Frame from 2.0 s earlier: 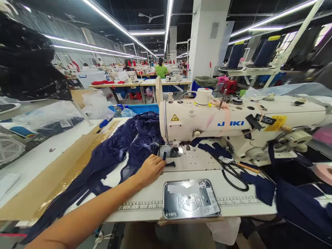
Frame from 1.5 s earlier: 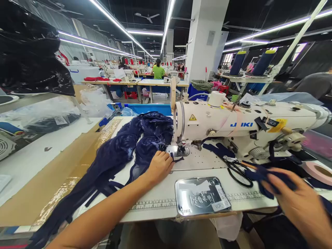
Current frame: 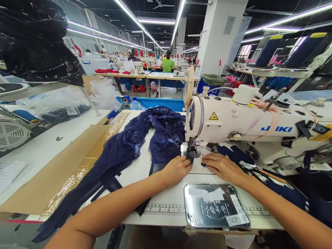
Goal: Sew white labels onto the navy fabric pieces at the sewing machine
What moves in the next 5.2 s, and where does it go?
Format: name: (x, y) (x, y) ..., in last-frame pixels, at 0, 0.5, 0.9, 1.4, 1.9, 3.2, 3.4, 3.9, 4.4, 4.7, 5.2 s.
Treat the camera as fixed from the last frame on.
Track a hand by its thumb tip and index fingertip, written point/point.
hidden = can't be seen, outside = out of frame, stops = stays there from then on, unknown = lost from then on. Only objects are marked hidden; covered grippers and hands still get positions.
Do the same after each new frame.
left hand: (187, 169)/(189, 168) (187, 174)/(190, 172) (184, 169)/(186, 168) (190, 174)/(190, 172) (188, 173)/(189, 172) (189, 166)/(191, 164) (188, 165)/(191, 162) (190, 163)/(192, 160) (180, 159)/(187, 158) (185, 159)/(188, 156) (184, 161)/(189, 159)
right hand: (208, 164)/(202, 164) (195, 157)/(194, 160) (197, 161)/(198, 163) (197, 157)/(194, 162) (194, 157)/(196, 161) (203, 159)/(191, 155) (204, 158)/(191, 154) (204, 156)/(192, 152) (198, 158)/(192, 156) (198, 158)/(190, 157) (198, 160)/(190, 159)

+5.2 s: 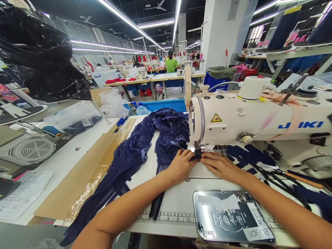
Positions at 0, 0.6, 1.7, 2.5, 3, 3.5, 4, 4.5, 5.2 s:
left hand: (192, 165)/(197, 162) (189, 165)/(197, 162) (188, 156)/(190, 152) (188, 153)/(193, 151) (190, 152)/(193, 150) (168, 168)/(170, 170) (167, 184)/(169, 186) (164, 170)/(171, 173) (201, 168)/(201, 172)
right hand: (207, 163)/(198, 162) (207, 163)/(200, 161) (205, 154)/(197, 154) (203, 155)/(201, 153) (203, 155)/(201, 154) (208, 159)/(204, 157) (178, 157)/(175, 151) (230, 172)/(222, 172) (216, 165)/(212, 170)

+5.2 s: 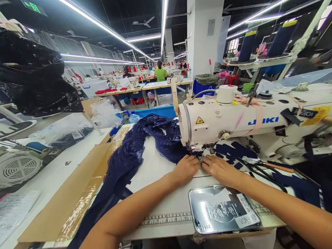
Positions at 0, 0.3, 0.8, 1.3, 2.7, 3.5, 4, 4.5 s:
left hand: (195, 168)/(194, 172) (188, 179)/(194, 174) (190, 181)/(194, 177) (189, 180)/(192, 177) (188, 172)/(195, 167) (190, 168)/(194, 164) (182, 165)/(189, 163) (185, 168)/(192, 162)
right hand: (208, 164)/(205, 169) (201, 162)/(202, 165) (195, 161)/(195, 167) (195, 163)/(196, 166) (204, 159)/(193, 160) (204, 157)/(192, 157) (198, 162)/(193, 161) (199, 161)/(192, 162)

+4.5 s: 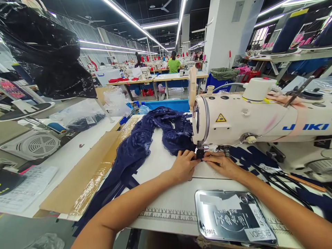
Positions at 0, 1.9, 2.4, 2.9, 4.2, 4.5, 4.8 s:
navy lace garment: (177, 136) (176, 131) (178, 128) (178, 128) hidden (181, 133) (178, 129)
navy lace garment: (133, 149) (133, 149) (133, 149) (133, 149) (130, 157) (144, 162) (150, 161)
left hand: (193, 166)/(201, 161) (190, 157)/(195, 155) (190, 154)/(195, 149) (191, 154)/(195, 149) (121, 159)/(124, 151) (139, 195)/(142, 177) (138, 185)/(145, 181)
right hand: (208, 161)/(201, 161) (204, 148)/(199, 148) (210, 154)/(205, 156) unknown

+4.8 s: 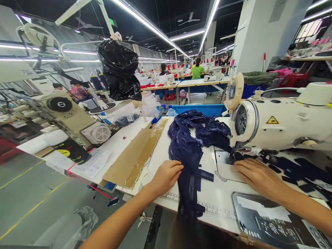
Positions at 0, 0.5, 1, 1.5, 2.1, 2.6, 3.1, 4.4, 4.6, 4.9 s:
navy lace garment: (186, 154) (191, 143) (195, 146) (196, 149) (192, 154) (193, 154) (192, 155) (191, 153) (191, 153) (190, 150)
left hand: (179, 170)/(183, 168) (192, 152)/(197, 152) (239, 167)/(231, 170) (234, 169)/(235, 172) (233, 180)/(237, 175) (236, 176)/(236, 175) (238, 175)/(238, 174) (237, 167)/(236, 165) (238, 167)/(238, 165) (226, 164)/(232, 165)
right hand: (238, 171)/(235, 174) (223, 185)/(216, 181) (275, 163)/(271, 165) (256, 164)/(251, 166) (245, 161)/(246, 164) (239, 159)/(241, 165) (243, 164)/(239, 166) (252, 163)/(235, 156) (251, 162)/(235, 155) (244, 163)/(236, 159)

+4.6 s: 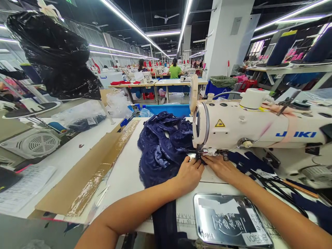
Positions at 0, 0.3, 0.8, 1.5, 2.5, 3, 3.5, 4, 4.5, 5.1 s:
navy lace garment: (159, 160) (157, 157) (157, 156) (157, 154) (157, 152) (157, 150) (156, 150) (156, 149) (156, 151) (159, 163)
left hand: (201, 170)/(202, 167) (191, 169)/(197, 169) (192, 166)/(197, 164) (193, 168)/(198, 166) (186, 162)/(197, 159) (190, 160)/(193, 155) (191, 158)/(195, 154) (191, 154)/(194, 153) (181, 167)/(185, 164) (163, 206)/(161, 211)
right hand: (213, 163)/(200, 158) (206, 166)/(200, 162) (206, 166)/(199, 164) (208, 166)/(201, 166) (205, 162)/(200, 159) (206, 156)/(201, 158) (206, 158)/(204, 161) (206, 158)/(205, 161) (210, 164)/(205, 159) (171, 156)/(171, 148)

